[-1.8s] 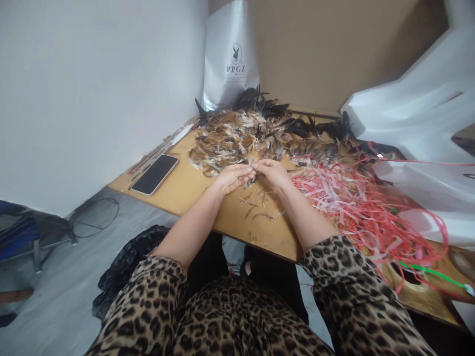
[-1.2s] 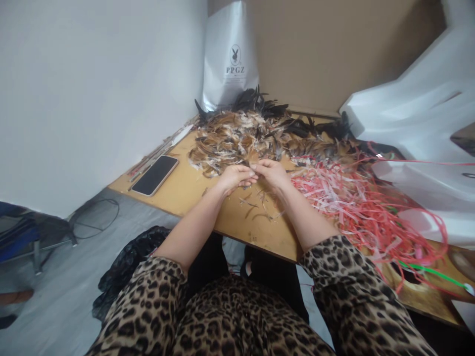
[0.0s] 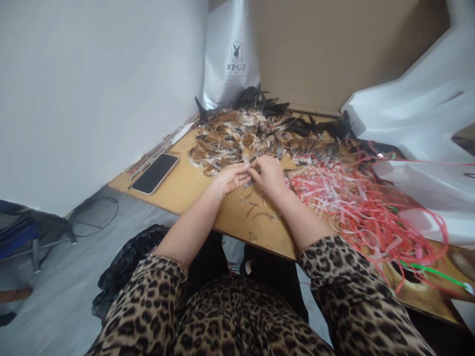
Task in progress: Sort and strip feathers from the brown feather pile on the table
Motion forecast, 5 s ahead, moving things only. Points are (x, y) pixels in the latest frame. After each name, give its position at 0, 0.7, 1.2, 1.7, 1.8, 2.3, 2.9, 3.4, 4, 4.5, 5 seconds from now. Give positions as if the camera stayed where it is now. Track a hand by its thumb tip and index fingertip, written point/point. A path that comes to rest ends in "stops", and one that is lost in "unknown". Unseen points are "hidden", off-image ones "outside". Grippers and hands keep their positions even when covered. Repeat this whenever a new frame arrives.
small bunch of brown feathers: (248, 156) (254, 157) (248, 150) (242, 148) (242, 148) (248, 154) (251, 156) (246, 154) (250, 157) (247, 151) (250, 155)
right hand: (249, 169)/(252, 168) (253, 163)/(254, 165) (256, 161)/(257, 163) (250, 180)/(254, 182) (251, 181)/(253, 183) (256, 162)/(261, 167) (254, 163)/(258, 166) (263, 171)/(261, 168) (262, 163)/(259, 165) (258, 159)/(259, 164) (256, 163)/(257, 165)

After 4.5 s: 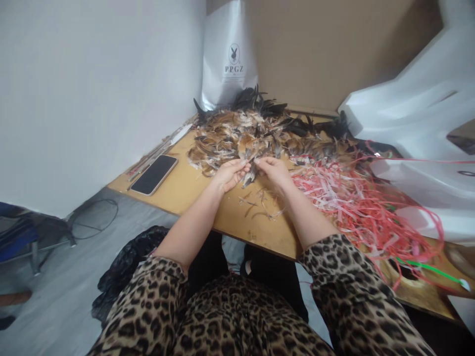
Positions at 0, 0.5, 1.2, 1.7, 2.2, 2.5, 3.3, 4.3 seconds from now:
small bunch of brown feathers: (245, 151) (248, 155) (252, 158) (244, 153) (244, 153) (246, 155) (250, 157) (251, 157)
left hand: (246, 163)/(247, 162) (248, 166)/(250, 164) (254, 171)/(254, 171) (247, 163)/(247, 164) (247, 164)/(247, 165) (248, 166)/(249, 167) (251, 169)/(251, 170) (252, 167)/(252, 169)
right hand: (256, 159)/(257, 164) (254, 163)/(256, 166) (252, 164)/(257, 168) (257, 170)/(262, 175) (259, 174)/(259, 176) (260, 169)/(262, 169) (254, 166)/(258, 159) (253, 162)/(255, 165)

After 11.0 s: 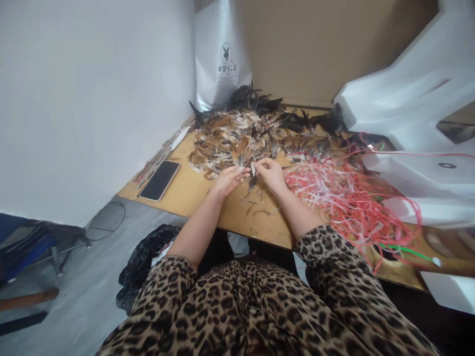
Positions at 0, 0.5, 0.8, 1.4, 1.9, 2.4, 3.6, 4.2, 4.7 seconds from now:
right hand: (254, 164)/(256, 167) (251, 166)/(253, 168) (255, 162)/(256, 163) (250, 170)/(251, 170) (250, 168)/(252, 170) (251, 165)/(255, 171) (252, 177)/(249, 175) (255, 172)/(251, 172) (254, 165)/(255, 166)

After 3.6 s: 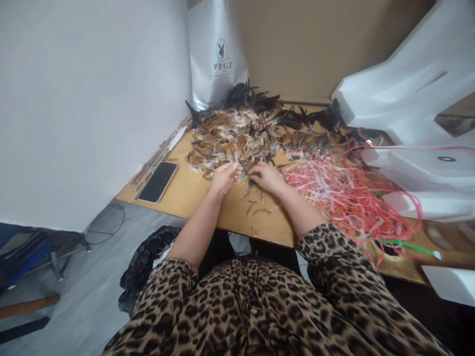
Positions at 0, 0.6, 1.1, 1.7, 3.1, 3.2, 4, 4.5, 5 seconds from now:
right hand: (252, 176)/(249, 174) (254, 171)/(251, 171) (253, 164)/(254, 165) (251, 163)/(253, 166) (259, 161)/(260, 153) (260, 159)/(262, 152) (254, 175)/(255, 176) (253, 168)/(253, 169) (250, 173)/(248, 172)

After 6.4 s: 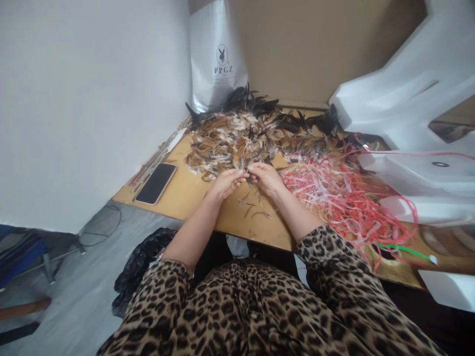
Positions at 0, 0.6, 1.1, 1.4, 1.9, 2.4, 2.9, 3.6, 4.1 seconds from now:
right hand: (249, 168)/(250, 170) (246, 169)/(249, 171) (249, 175)/(250, 177) (255, 185)/(257, 186) (253, 173)/(254, 173) (252, 184)/(255, 185) (251, 171)/(252, 172) (247, 169)/(247, 170) (246, 169)/(249, 174)

